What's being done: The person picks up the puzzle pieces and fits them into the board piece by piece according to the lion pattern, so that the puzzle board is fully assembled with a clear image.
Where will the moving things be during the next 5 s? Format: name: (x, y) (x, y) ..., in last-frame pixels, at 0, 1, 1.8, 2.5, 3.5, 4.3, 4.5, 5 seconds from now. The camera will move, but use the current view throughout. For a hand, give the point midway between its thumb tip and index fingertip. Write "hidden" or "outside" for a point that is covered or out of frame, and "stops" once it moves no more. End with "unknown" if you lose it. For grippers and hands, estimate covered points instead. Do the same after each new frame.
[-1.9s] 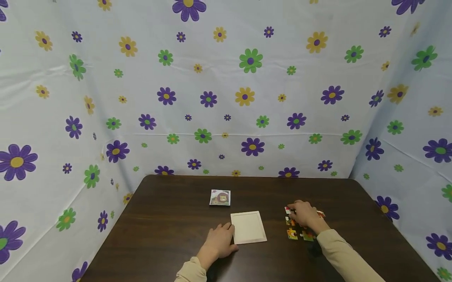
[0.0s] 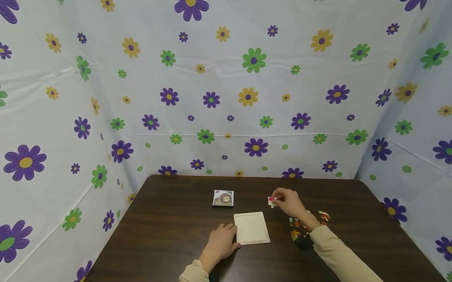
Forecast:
white puzzle piece with pink mark: (272, 201) (240, 217) stops
right hand: (274, 201) (244, 216) (242, 218) (242, 222) (242, 221) (284, 208) (297, 210) (306, 213)

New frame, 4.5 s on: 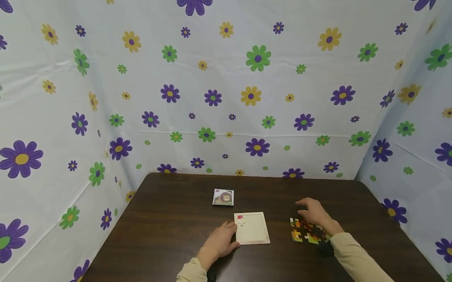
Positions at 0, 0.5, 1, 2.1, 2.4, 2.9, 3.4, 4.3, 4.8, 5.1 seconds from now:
white puzzle piece with brown mane top: (306, 213) (305, 213) (304, 212) (280, 203) (265, 211) (250, 217) stops
right hand: (298, 210) (307, 213) (306, 214) (282, 203) (267, 210) (252, 217) (250, 218) (250, 219) stops

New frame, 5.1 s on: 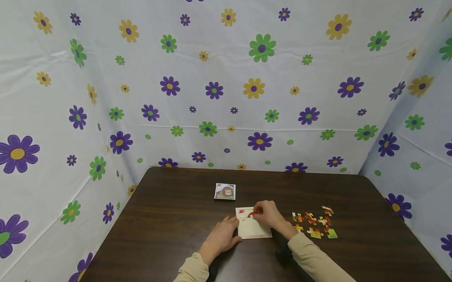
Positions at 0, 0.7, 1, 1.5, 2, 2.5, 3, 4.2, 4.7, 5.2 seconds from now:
corner puzzle piece with mane and dark green edge: (328, 211) (328, 211) (328, 211) (328, 211) (328, 211) (327, 210) (326, 210) (325, 207) (316, 203) (274, 204)
right hand: (254, 217) (253, 217) (253, 215) (271, 206) (292, 205) (318, 204) (327, 215) (329, 210) (318, 201) (276, 202)

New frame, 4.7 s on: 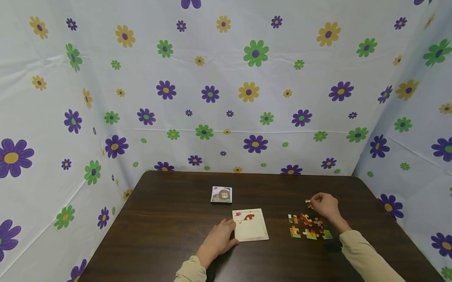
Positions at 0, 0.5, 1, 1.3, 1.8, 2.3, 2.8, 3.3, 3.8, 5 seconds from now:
corner puzzle piece with mane and dark green edge: (311, 204) (270, 205) (258, 214) stops
right hand: (313, 202) (272, 204) (259, 213) (259, 214) (257, 214) (257, 215) (256, 218) (254, 218) (254, 218) (290, 213)

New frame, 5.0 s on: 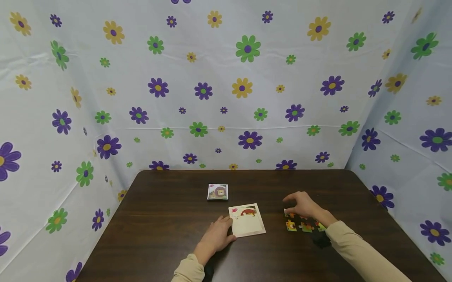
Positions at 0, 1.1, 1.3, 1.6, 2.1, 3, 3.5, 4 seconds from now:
white, green and orange puzzle piece: (289, 213) (288, 212) (285, 209) (276, 205) (253, 209) (236, 220) stops
right hand: (285, 208) (291, 215) (288, 211) (279, 206) (256, 208) (239, 219) stops

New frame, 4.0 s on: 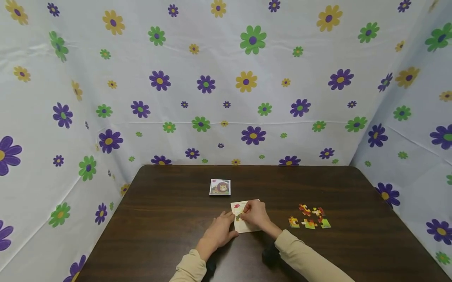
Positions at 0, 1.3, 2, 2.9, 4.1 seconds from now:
orange and brown lion face puzzle piece: (304, 210) hidden (305, 212) (302, 207) (254, 205)
right hand: (243, 217) (274, 200) (300, 205) (302, 211) (257, 206)

